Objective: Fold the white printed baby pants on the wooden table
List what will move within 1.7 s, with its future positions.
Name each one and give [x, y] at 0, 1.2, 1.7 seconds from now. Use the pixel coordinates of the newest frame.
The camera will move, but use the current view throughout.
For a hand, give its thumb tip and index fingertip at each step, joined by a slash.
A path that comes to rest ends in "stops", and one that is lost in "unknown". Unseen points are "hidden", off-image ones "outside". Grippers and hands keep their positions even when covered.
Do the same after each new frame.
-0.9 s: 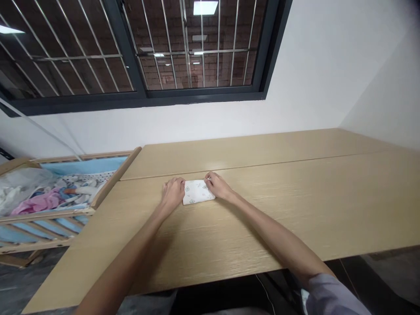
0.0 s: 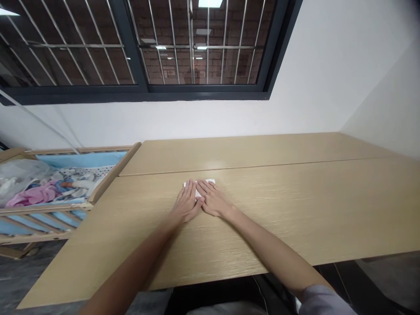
left hand: [202, 198]/[195, 183] [196, 190]/[192, 183] [202, 201]/[196, 194]
right hand: [200, 199]/[196, 184] [205, 174]/[207, 163] [196, 178]/[193, 174]

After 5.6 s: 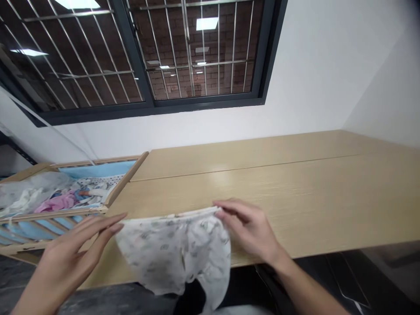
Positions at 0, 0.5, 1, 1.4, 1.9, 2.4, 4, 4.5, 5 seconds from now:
white printed baby pants: [180, 249] [205, 214] [206, 205] [205, 207] [204, 207] [190, 212] [188, 215] [188, 208] [196, 217]
right hand: [216, 217]/[210, 207] [225, 170]/[222, 171] [222, 171]/[219, 170] [220, 169]/[221, 170] [220, 172]/[220, 170] [196, 167]/[196, 162] [188, 184]/[184, 177] [196, 255]/[185, 243] [217, 266]/[205, 265]

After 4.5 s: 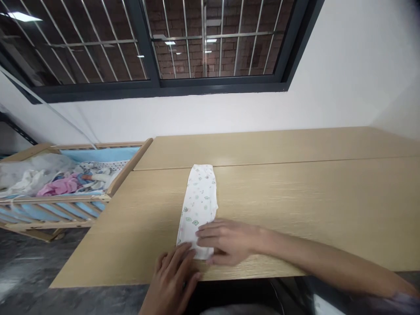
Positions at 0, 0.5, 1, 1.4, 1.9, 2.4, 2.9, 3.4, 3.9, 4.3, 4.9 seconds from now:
white printed baby pants: [199, 208] [213, 225] [209, 200] [213, 195] [213, 195] [213, 195] [208, 195] [211, 193] [207, 187] stops
left hand: [192, 270]/[196, 253] [194, 293]/[210, 280] [198, 176]/[200, 176] [211, 201]/[206, 192] [215, 232]/[206, 217] [214, 232]/[206, 214] [192, 218]/[198, 215] [196, 201]/[196, 208] [195, 177]/[195, 180] [210, 184]/[205, 171] [212, 192]/[205, 178]
right hand: [208, 263]/[194, 247] [235, 282]/[220, 279] [210, 179]/[211, 176] [205, 184]/[200, 174] [194, 214]/[184, 201] [199, 187]/[192, 177] [223, 217]/[219, 212] [224, 197]/[220, 197] [218, 175]/[217, 174] [210, 188]/[207, 175] [212, 193]/[212, 177]

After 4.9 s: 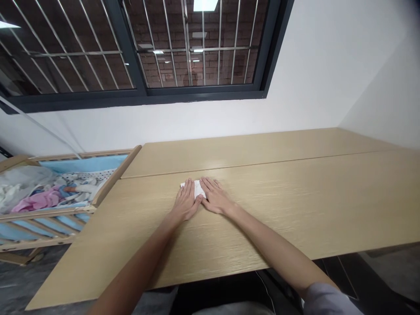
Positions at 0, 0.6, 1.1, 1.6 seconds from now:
left hand: [201, 196]/[194, 182] [195, 199]/[195, 186] [194, 189]/[187, 181] [195, 191]/[192, 187]
right hand: [200, 196]/[201, 181] [206, 198]/[201, 181] [201, 174]/[204, 166] [201, 175]/[199, 171]

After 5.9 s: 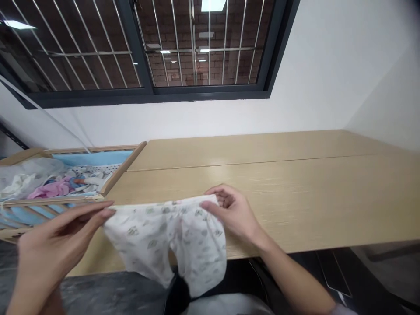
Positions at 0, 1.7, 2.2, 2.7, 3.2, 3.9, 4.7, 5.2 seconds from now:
white printed baby pants: [176, 239] [203, 201] [204, 201] [190, 208] [188, 211] [185, 205] [185, 205] [194, 214]

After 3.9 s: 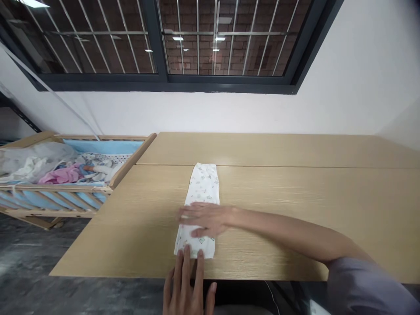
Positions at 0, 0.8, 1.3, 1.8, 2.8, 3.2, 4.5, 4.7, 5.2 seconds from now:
white printed baby pants: [199, 207] [199, 207] [210, 220] [216, 204] [212, 192] [212, 192] [220, 190] [217, 188] [217, 185]
left hand: [203, 279]/[201, 254] [194, 259]/[197, 245] [198, 288]/[209, 278] [200, 229]/[206, 225] [218, 228]/[207, 217] [214, 226]/[204, 209] [204, 196]/[206, 199] [204, 178]/[205, 182] [220, 186]/[212, 168]
right hand: [192, 238]/[176, 222] [203, 203]/[192, 194] [227, 283]/[216, 266] [234, 222]/[223, 217] [198, 219]/[184, 205] [200, 190]/[192, 180] [237, 197]/[232, 199] [231, 179]/[227, 178] [221, 190]/[214, 176]

